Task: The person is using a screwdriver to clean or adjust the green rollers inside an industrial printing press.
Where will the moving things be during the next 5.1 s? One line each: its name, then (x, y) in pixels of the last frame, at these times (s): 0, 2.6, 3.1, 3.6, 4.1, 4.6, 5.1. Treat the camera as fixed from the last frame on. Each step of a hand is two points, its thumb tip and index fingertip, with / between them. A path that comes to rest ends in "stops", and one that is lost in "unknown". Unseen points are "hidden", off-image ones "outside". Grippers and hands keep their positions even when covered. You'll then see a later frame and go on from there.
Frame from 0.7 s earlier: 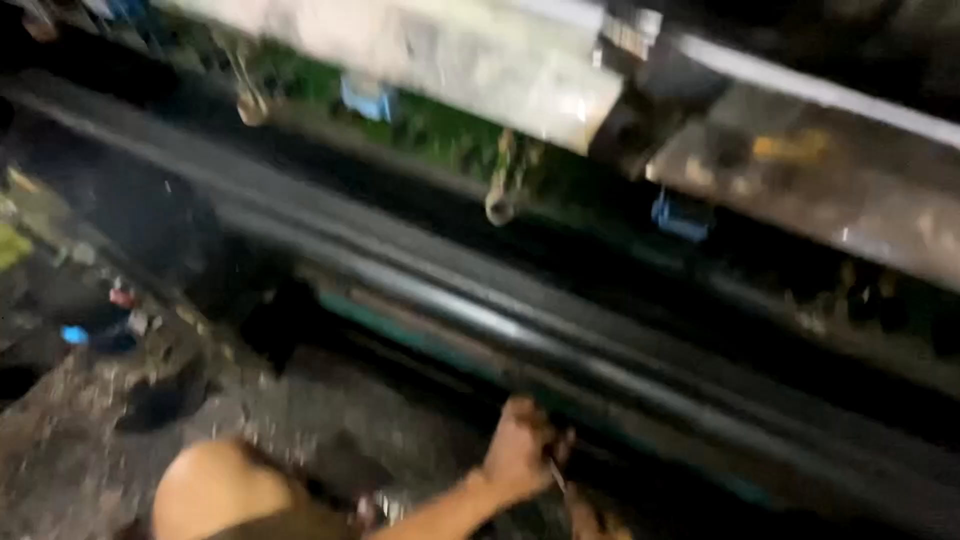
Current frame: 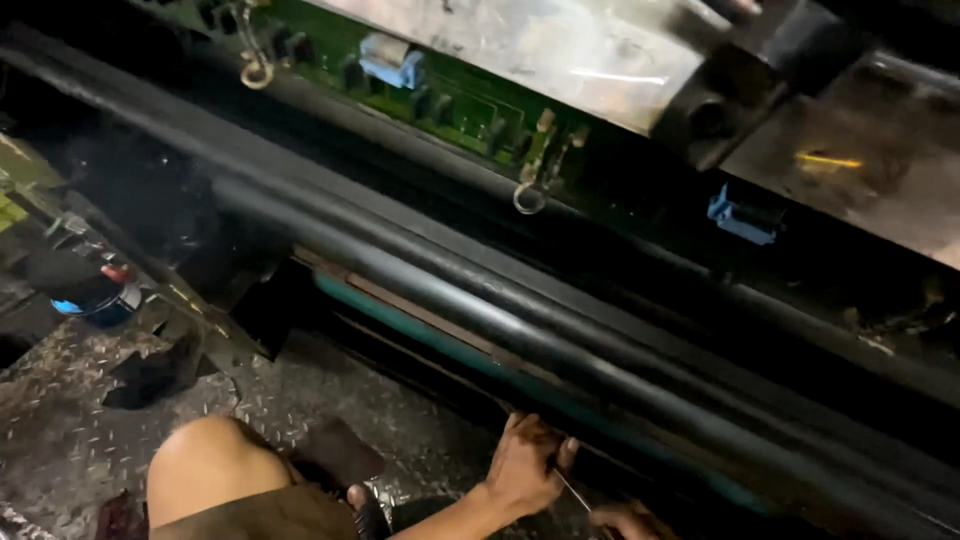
long metal screwdriver: (578, 496) (606, 486) (585, 472) (592, 460) (575, 476) (611, 442) (580, 465)
left hand: (571, 439)/(556, 456) (592, 424)/(578, 441) (570, 416)/(560, 434) (574, 413)/(558, 434) (558, 429)/(552, 431) (521, 421)/(518, 372) (521, 455)/(542, 396)
right hand: (595, 520)/(592, 510) (631, 534)/(628, 510) (617, 527)/(612, 505) (621, 513)/(617, 489) (593, 516)/(588, 489) (674, 520)/(661, 497) (610, 516)/(607, 490)

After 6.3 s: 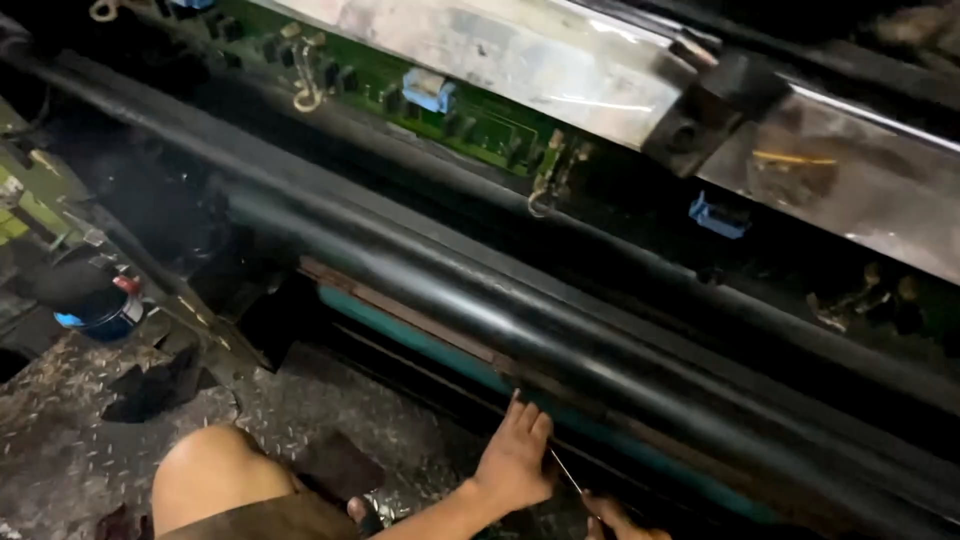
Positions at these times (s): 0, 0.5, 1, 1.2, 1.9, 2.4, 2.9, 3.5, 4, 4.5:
long metal screwdriver: (569, 476) (578, 461) (586, 451) (582, 452) (584, 455) (587, 451) (586, 458) (597, 486) outside outside
left hand: (555, 458)/(549, 433) (473, 396)/(466, 348) (395, 338)/(382, 308) (366, 321)/(346, 285) (436, 365)/(427, 334) (485, 389)/(480, 356) (362, 323)/(355, 294) (438, 391)/(440, 359) (536, 448)/(553, 413) (530, 427)/(548, 404)

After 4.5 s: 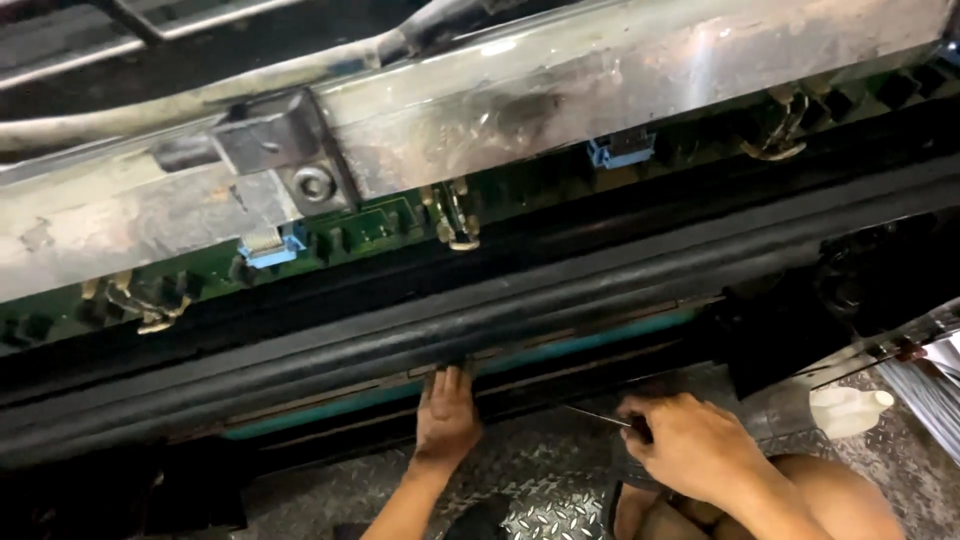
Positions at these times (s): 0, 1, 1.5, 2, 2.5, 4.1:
long metal screwdriver: (605, 418) (586, 429) (604, 418) (606, 433) (601, 452) hidden
left hand: (469, 398)/(469, 369) (500, 469)/(496, 466) unknown
right hand: (632, 436)/(628, 418) (628, 446)/(623, 423) (635, 433)/(634, 422) (643, 455)/(629, 427) (625, 473)/(615, 440) (670, 451)/(673, 440)

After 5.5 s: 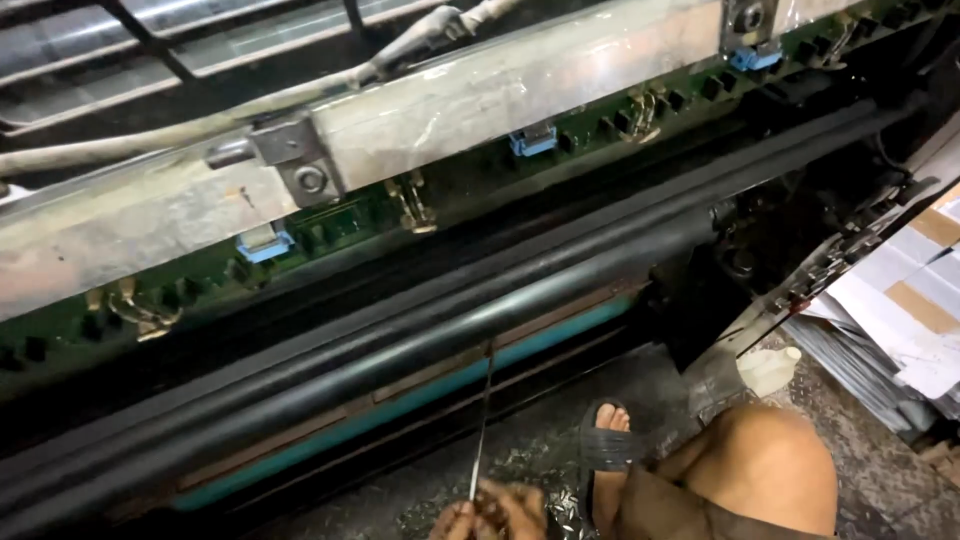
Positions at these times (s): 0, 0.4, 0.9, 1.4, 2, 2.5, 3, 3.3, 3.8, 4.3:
long metal screwdriver: (482, 434) (479, 447) (492, 453) (523, 420) (547, 414) (557, 400) (576, 394) (570, 394) (592, 386) (594, 392)
right hand: (484, 503)/(489, 491) (488, 401)/(497, 368) (505, 406)/(508, 369) (536, 375)/(545, 339) (565, 352)/(565, 332) (571, 348)/(586, 314) (594, 343)/(603, 312) (584, 338)/(583, 317) (605, 337)/(608, 308) (605, 343)/(599, 330)

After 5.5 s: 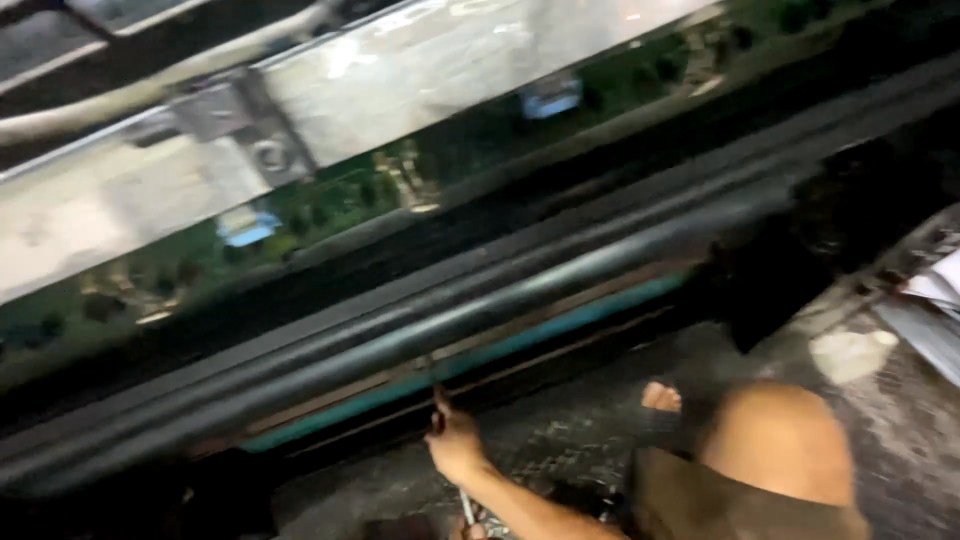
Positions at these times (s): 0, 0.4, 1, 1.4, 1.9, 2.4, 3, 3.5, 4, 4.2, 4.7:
long metal screwdriver: (453, 457) (435, 458) outside outside hidden hidden (515, 421) (536, 407) (525, 408) (519, 409) (508, 410)
right hand: (440, 436)/(440, 396) (425, 461)/(413, 423) outside/(428, 536) outside outside (539, 538)/(534, 539) (574, 433)/(553, 421) (587, 415)/(566, 401) (577, 418)/(549, 402) (579, 419)/(548, 405) (564, 422)/(541, 410)

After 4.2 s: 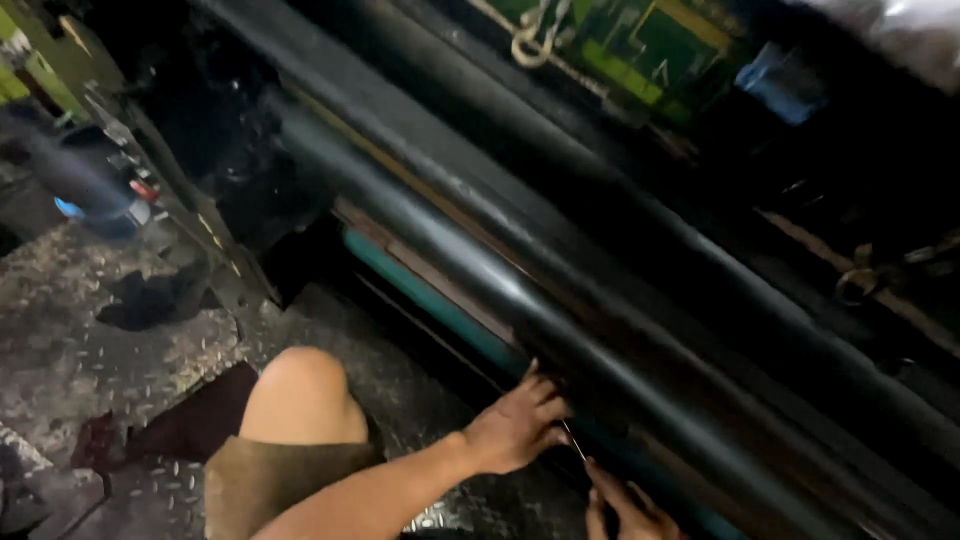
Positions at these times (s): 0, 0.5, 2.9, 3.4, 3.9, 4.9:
long metal screwdriver: (576, 445) (569, 435) hidden hidden hidden (560, 406)

